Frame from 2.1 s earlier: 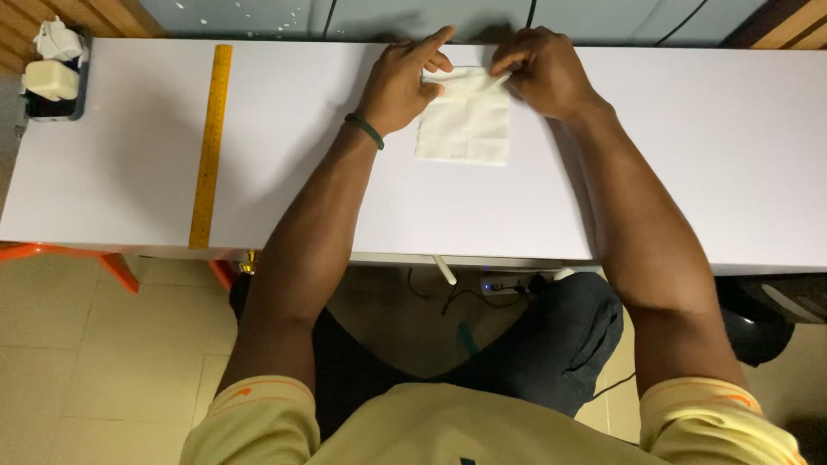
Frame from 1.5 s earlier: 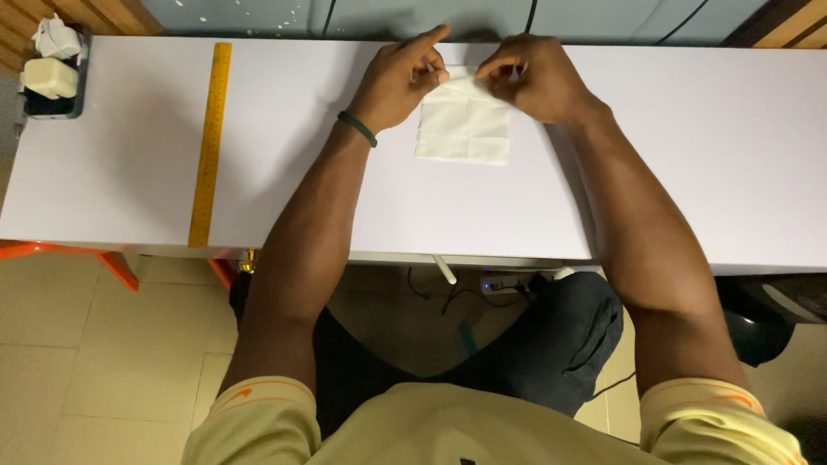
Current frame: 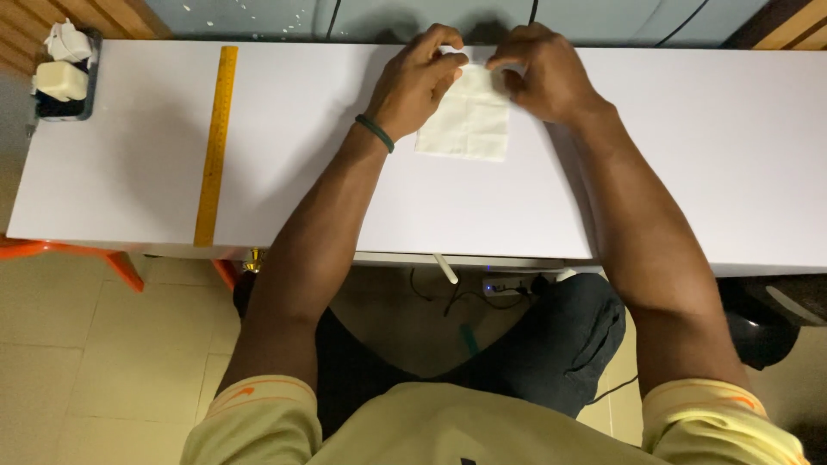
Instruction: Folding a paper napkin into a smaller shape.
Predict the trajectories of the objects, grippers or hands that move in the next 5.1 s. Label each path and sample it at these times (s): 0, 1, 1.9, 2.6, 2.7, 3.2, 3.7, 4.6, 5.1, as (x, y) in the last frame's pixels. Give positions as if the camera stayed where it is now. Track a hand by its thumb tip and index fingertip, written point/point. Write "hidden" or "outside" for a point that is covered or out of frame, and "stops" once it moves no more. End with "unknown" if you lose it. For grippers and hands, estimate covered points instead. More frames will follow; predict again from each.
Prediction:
white paper napkin: (464, 114) (463, 113) (465, 110) (462, 115) (462, 118) (461, 129) stops
left hand: (462, 73)/(465, 65) (430, 69)/(441, 30) (452, 68)/(456, 40) (446, 95)/(443, 65) (443, 102)/(443, 70) (430, 118)/(443, 95) (433, 143)/(439, 118) (447, 136)/(442, 134) (438, 86)/(437, 76)
right hand: (510, 76)/(491, 66) (498, 74)/(499, 67) (487, 72)/(491, 67) (485, 81)/(489, 76) (486, 88)/(487, 79) (482, 125)/(480, 110) (479, 140)/(475, 122) (473, 134)/(467, 130) (485, 89)/(473, 85)

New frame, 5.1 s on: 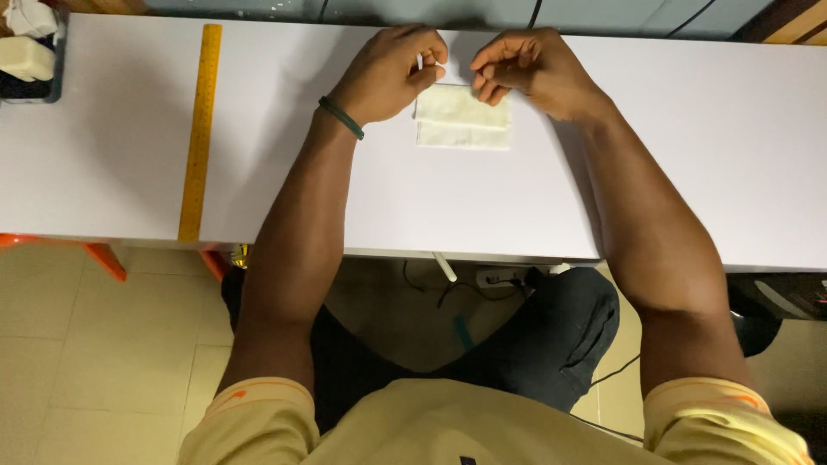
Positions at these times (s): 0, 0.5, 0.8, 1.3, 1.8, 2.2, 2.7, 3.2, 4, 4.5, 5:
left hand: (439, 71)/(438, 61) (441, 105)/(447, 79) (464, 133)/(472, 105) (468, 114)/(478, 107) (474, 102)/(484, 85) (475, 98)/(487, 81) (474, 118)/(487, 102) (470, 96)/(486, 79) (455, 126)/(470, 78) (442, 109)/(444, 79) (439, 97)/(432, 89)
right hand: (488, 75)/(475, 71) (491, 72)/(484, 58) (503, 75)/(496, 70) (501, 85)/(502, 82) (513, 113)/(515, 116) (522, 122)/(513, 129) (528, 125)/(523, 129) (508, 127)/(511, 130) (481, 99)/(475, 102) (482, 94)/(474, 67) (477, 118)/(476, 106)

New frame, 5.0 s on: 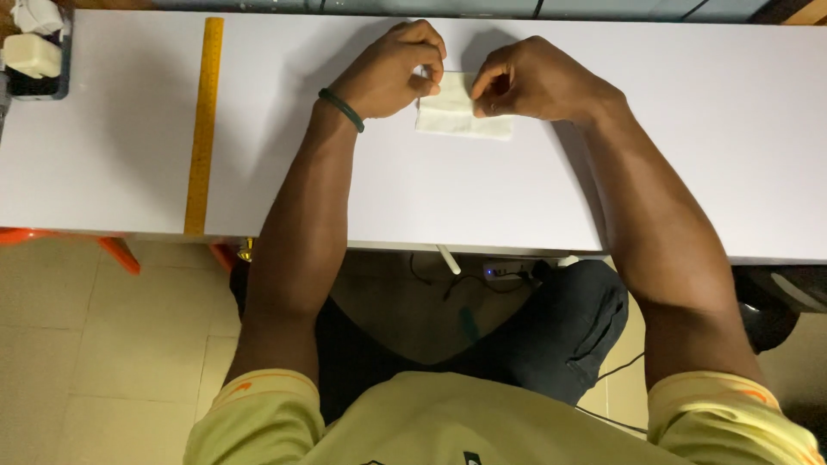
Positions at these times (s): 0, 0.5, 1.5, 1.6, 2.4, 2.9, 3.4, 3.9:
left hand: (438, 93)/(431, 85) (425, 113)/(426, 105) (434, 120)/(426, 110) (433, 117)/(428, 109) (444, 115)/(439, 103) (442, 109)/(432, 104) (442, 112)/(423, 109) (437, 114)/(421, 106)
right hand: (477, 114)/(476, 101) (475, 139)/(472, 126) (472, 148)/(470, 133) (469, 142)/(467, 133) (470, 102)/(467, 92) (478, 106)/(477, 98) (481, 105)/(482, 94) (484, 109)/(485, 101)

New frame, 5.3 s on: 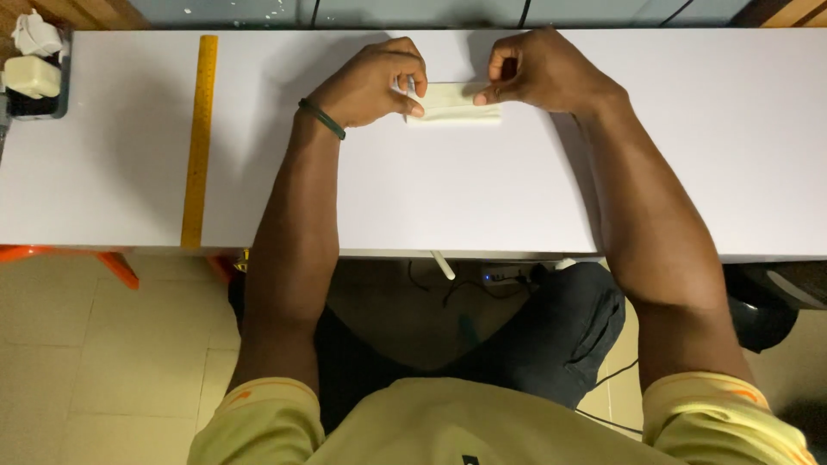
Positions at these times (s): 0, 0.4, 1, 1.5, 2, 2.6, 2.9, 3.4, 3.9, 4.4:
white paper napkin: (454, 103) (454, 97) (462, 105) (463, 95) (468, 100) (461, 99) (457, 83) (454, 65) (455, 59) (459, 47)
left hand: (423, 119)/(415, 102) (408, 119)/(409, 115) (438, 91)/(450, 56) (434, 116)/(446, 83) (458, 117)/(468, 83) (451, 66)/(467, 7) (458, 87)/outside (457, 68)/outside (449, 53)/(443, 7) (452, 48)/(451, 22)
right hand: (477, 106)/(501, 92) (486, 116)/(494, 107) (476, 73)/(480, 44) (488, 87)/(502, 52) (481, 95)/(496, 59) (477, 77)/(490, 60) (470, 59)/(484, 49) (462, 66)/(466, 54) (464, 54)/(468, 53) (468, 43)/(469, 44)

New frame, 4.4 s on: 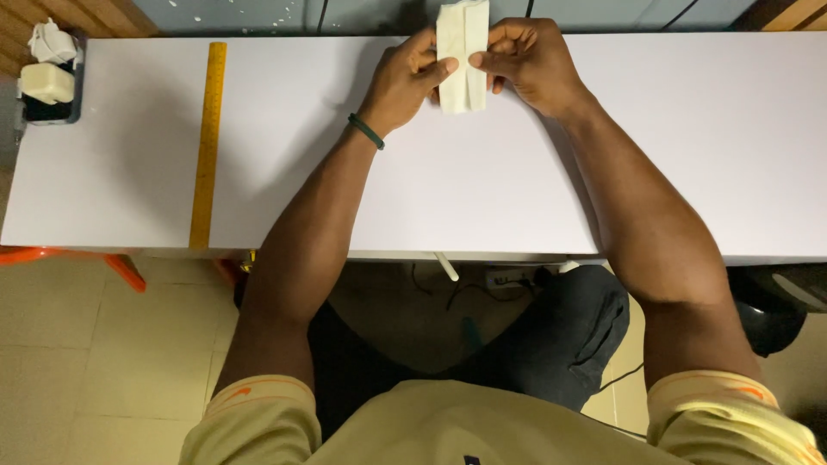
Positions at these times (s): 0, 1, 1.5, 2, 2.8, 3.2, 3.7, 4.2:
white paper napkin: (463, 58) (473, 72) (470, 64) (464, 53) (465, 48) (473, 57) (478, 55) (467, 94)
left hand: (457, 59)/(455, 34) (448, 60)/(453, 52) (435, 48)/(447, 53) (456, 64)/(441, 3) (456, 71)/(445, 8) (459, 72)/(462, 51) (457, 78)/(453, 38) (445, 74)/(448, 29)
right hand: (472, 55)/(472, 56) (492, 42)/(483, 36) (497, 34)/(482, 45) (480, 57)/(475, 11) (478, 59)/(475, 48) (482, 44)/(484, 37) (484, 42)/(481, 32) (468, 108)/(460, 101)

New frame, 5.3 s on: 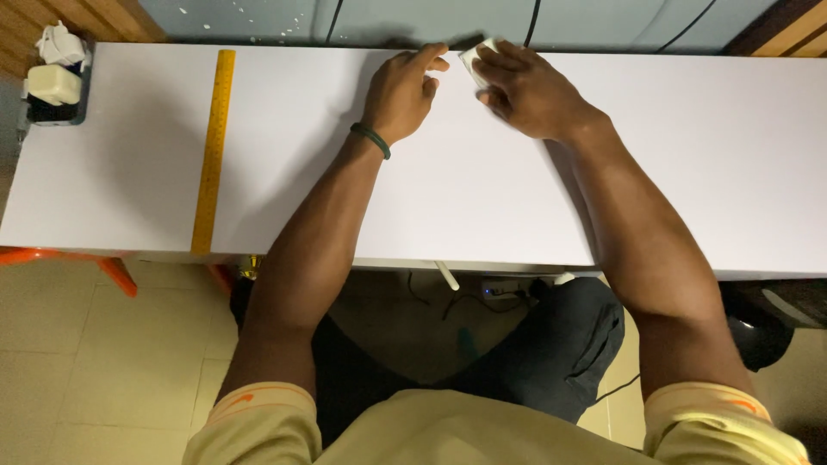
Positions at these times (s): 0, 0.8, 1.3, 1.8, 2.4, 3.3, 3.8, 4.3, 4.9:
white paper napkin: (479, 61) (457, 87) (457, 86) (460, 78) (460, 81) (456, 70) (446, 74) (447, 64) (446, 65)
left hand: (432, 79)/(443, 47) (439, 79)/(453, 61) (439, 83)/(452, 65) (442, 85)/(453, 70) (453, 87)/(454, 76) (450, 73)/(449, 74) (434, 62)/(446, 55) (445, 76)/(443, 67) (442, 71)/(446, 54)
right hand: (480, 101)/(478, 67) (470, 109)/(460, 90) (468, 105)/(458, 87) (463, 101)/(457, 78) (471, 91)/(461, 79) (468, 87)/(460, 79) (456, 77)/(443, 63) (456, 82)/(442, 69) (458, 76)/(454, 72)

